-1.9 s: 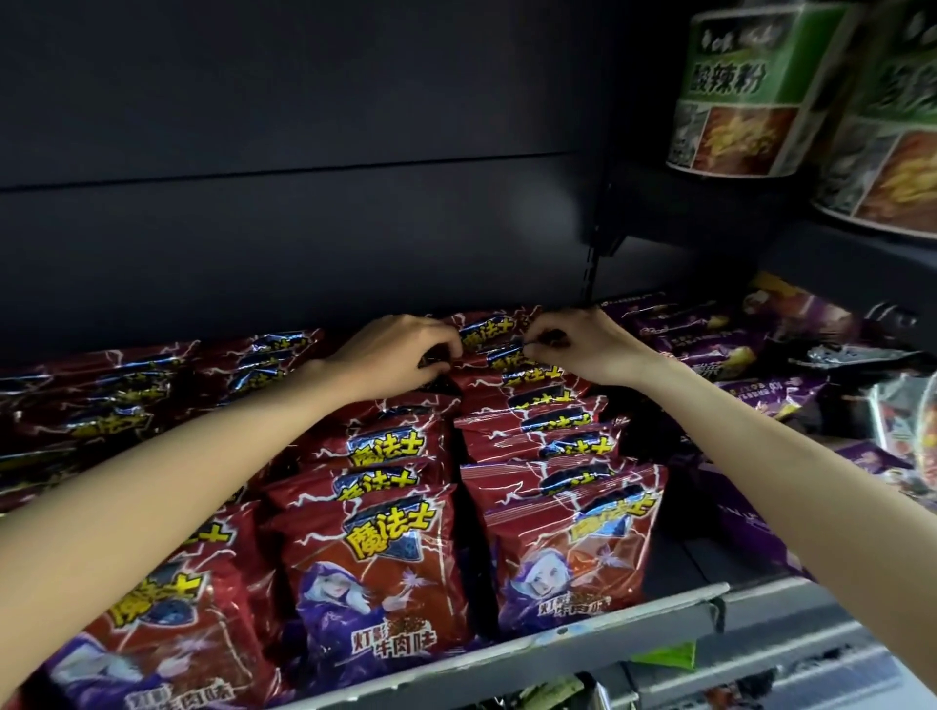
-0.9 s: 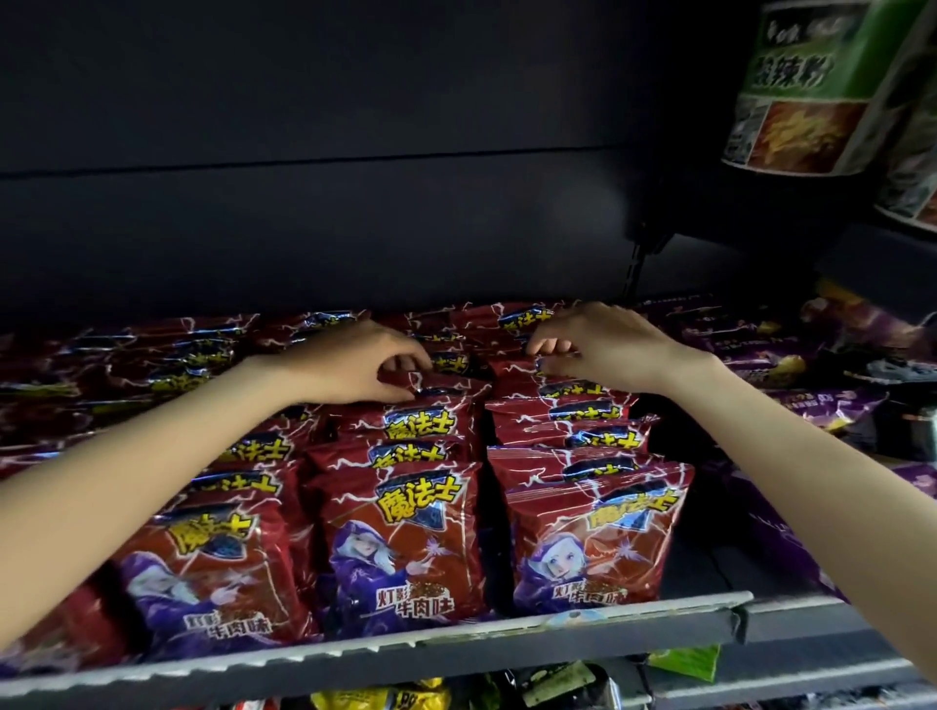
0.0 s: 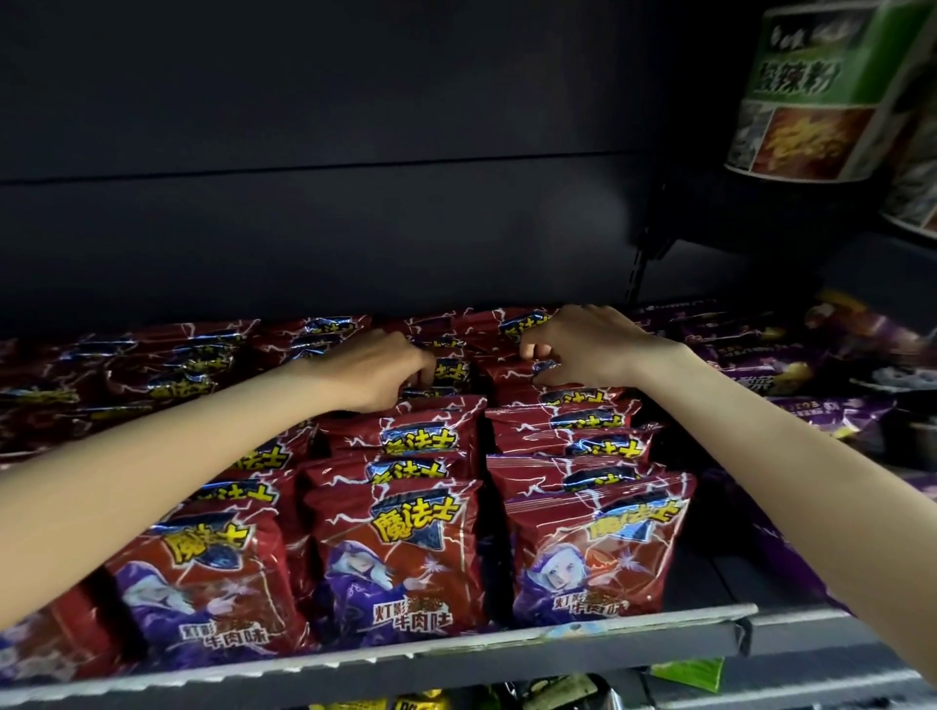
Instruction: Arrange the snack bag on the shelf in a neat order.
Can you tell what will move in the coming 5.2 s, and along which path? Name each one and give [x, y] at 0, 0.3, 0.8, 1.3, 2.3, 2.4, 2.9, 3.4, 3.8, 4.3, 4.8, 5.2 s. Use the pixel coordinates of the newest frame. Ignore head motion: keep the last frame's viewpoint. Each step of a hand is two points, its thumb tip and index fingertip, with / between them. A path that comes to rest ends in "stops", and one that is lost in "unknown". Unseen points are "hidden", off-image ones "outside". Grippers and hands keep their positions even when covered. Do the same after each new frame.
left hand: [385, 376]/[429, 376] [435, 394]/[444, 364] [406, 389]/[444, 373] [435, 370]/[444, 361] [260, 399]/[273, 391] [262, 405]/[276, 396] [279, 407]/[291, 388] [253, 409]/[275, 377] [95, 404]/[108, 395] [105, 412]/[133, 391] [146, 408]/[160, 393] [163, 404]/[166, 370]
right hand: [529, 377]/[520, 352] [531, 378]/[524, 353] [526, 378]/[517, 352] [524, 352]/[517, 341] [399, 329]/[389, 332] [364, 350]/[353, 355] [326, 393]/[339, 387] [339, 374]/[347, 369] [203, 369]/[196, 379] [161, 387]/[173, 392] [188, 387]/[222, 394] [218, 373]/[228, 368]

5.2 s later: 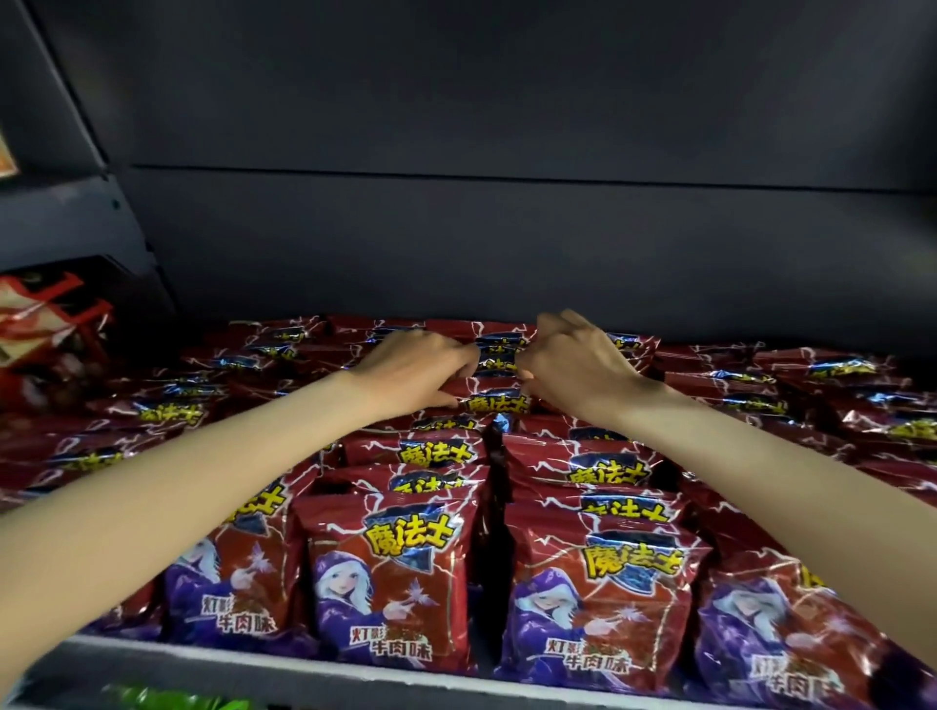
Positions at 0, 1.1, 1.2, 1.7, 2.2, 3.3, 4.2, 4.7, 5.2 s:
dark red snack bag: hidden [381, 394] [379, 395] [379, 393] [339, 398] [330, 393] [324, 393] [323, 391] hidden
left hand: [463, 400]/[469, 367] [396, 390]/[399, 376] [400, 389]/[402, 375] [392, 406]/[397, 368] [334, 335]/[347, 320] [209, 365]/[225, 370] [259, 386]/[272, 364] [248, 356]/[259, 340] [419, 409]/[439, 405]
right hand: [521, 377]/[522, 373] [444, 373]/[435, 362] [444, 372]/[431, 359] [443, 374]/[432, 362] [412, 356]/[400, 337] [323, 378]/[324, 367] [316, 368]/[328, 363] [328, 373]/[325, 344] [479, 392]/[484, 395]

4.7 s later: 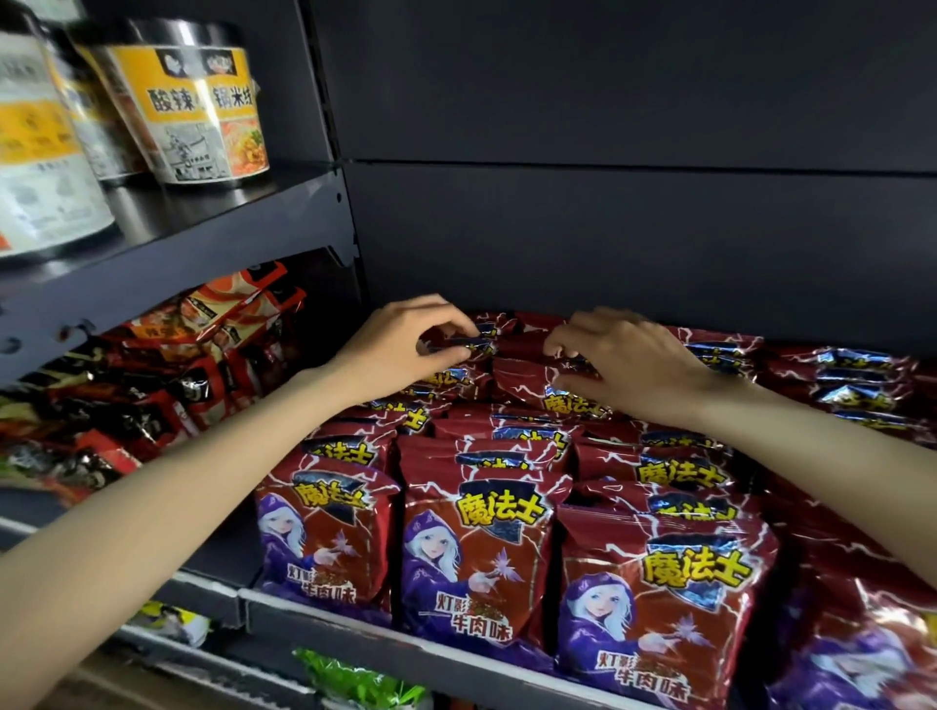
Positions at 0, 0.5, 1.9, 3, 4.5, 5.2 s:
left hand: [470, 351]/[479, 335] [676, 422]/[688, 419] outside outside [918, 470]/[884, 454] [893, 488]/[879, 444]
right hand: [549, 373]/[540, 343] [760, 410]/[743, 413] outside outside outside outside

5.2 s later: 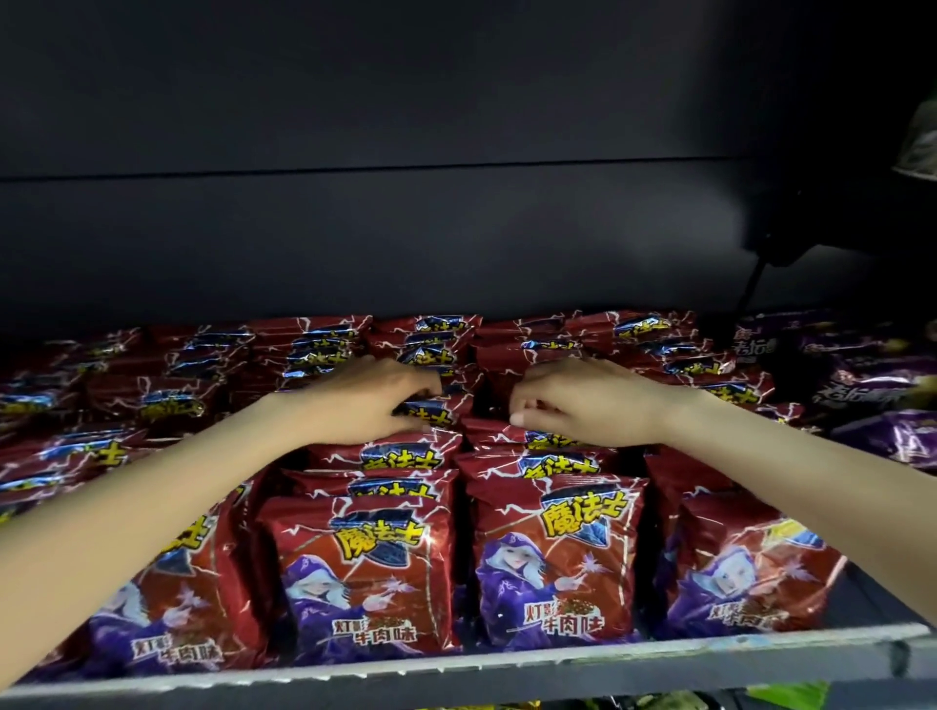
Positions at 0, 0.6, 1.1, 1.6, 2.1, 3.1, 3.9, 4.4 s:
dark red snack bag: hidden hidden hidden hidden [209, 457] [218, 475] [271, 457] [226, 458]
left hand: [433, 428]/[440, 392] [455, 413]/[453, 384] [426, 395]/[427, 389] [435, 401]/[441, 391] [267, 403]/[285, 382] [289, 439]/[316, 415] [330, 419]/[336, 386] [123, 400]/[141, 388]
right hand: [505, 417]/[512, 416] [531, 438]/[531, 420] [526, 395]/[521, 371] [492, 394]/[468, 368] [447, 351]/[430, 354] [380, 398]/[384, 392] [379, 416]/[385, 387] [258, 396]/[247, 381]

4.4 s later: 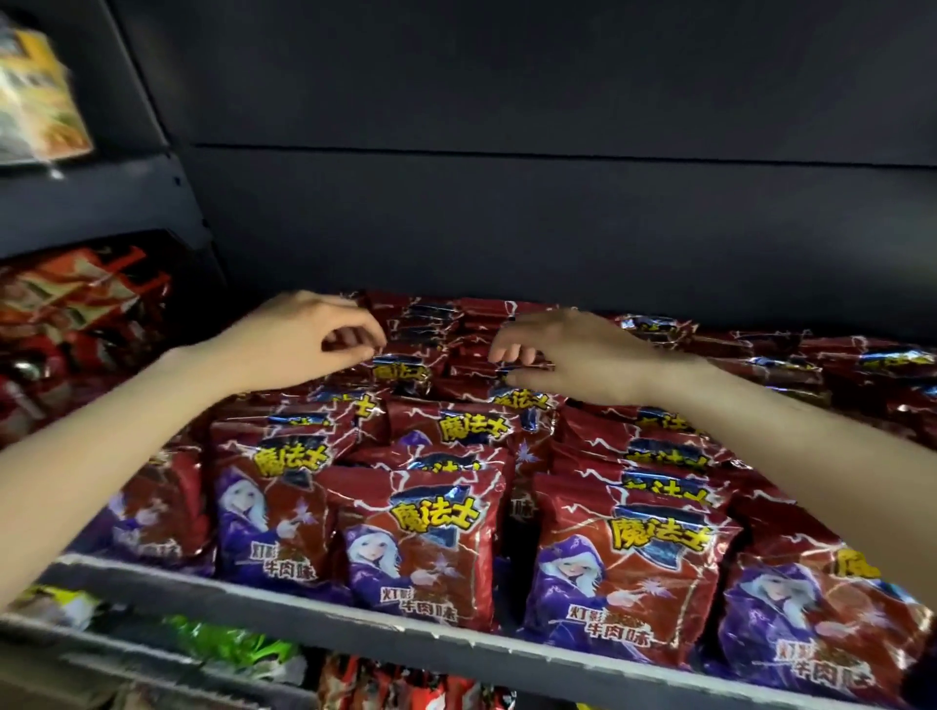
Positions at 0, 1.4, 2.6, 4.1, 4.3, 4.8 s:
left hand: [374, 359]/[387, 350] [383, 394]/[409, 366] [399, 382]/[407, 372] [300, 382]/[316, 356] [301, 379]/[324, 351] [295, 376]/[314, 355]
right hand: [502, 374]/[485, 357] [480, 404]/[459, 374] [482, 390]/[495, 375] [347, 379]/[353, 356] [347, 385]/[351, 358] [336, 370]/[339, 349]

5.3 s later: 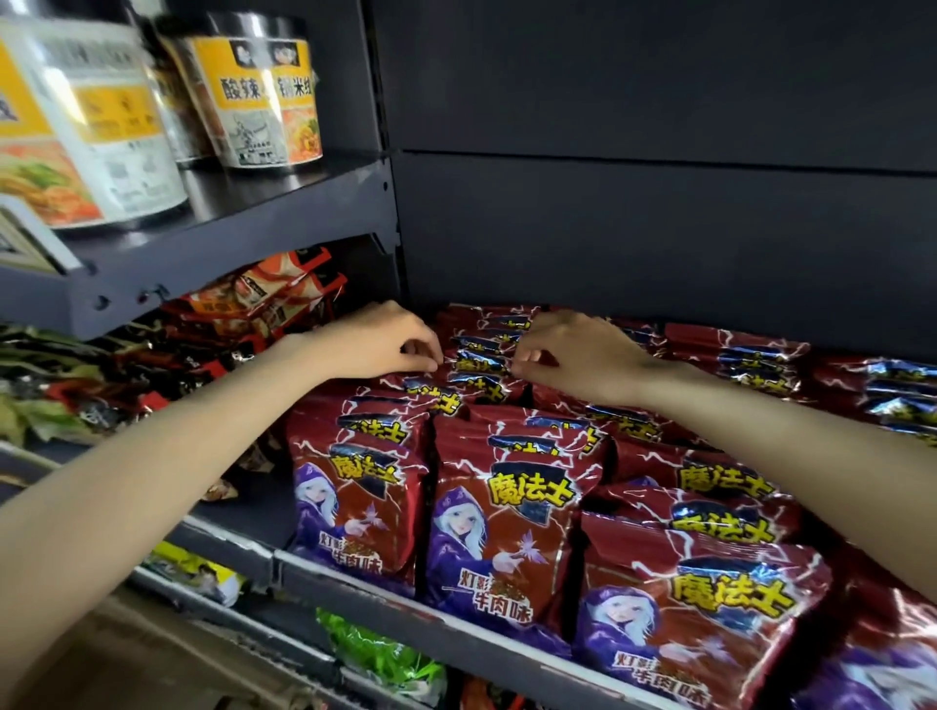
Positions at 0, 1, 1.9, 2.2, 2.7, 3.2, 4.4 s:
dark red snack bag: [703, 477] [703, 477] [703, 477] [703, 477] [703, 477] [703, 477] [729, 480]
dark red snack bag: [593, 414] hidden [587, 437] [560, 429] [578, 434] [566, 420] hidden
left hand: [435, 368]/[442, 362] [436, 408]/[452, 391] [488, 398]/[508, 382] [492, 393]/[502, 388] [507, 391]/[513, 389] [514, 386]/[520, 358] [680, 463]/[704, 430]
right hand: [508, 365]/[514, 368] [564, 417]/[567, 414] [617, 415]/[591, 397] [554, 417]/[570, 399] [570, 419]/[561, 397] [585, 439]/[546, 378] [767, 504]/[758, 472]

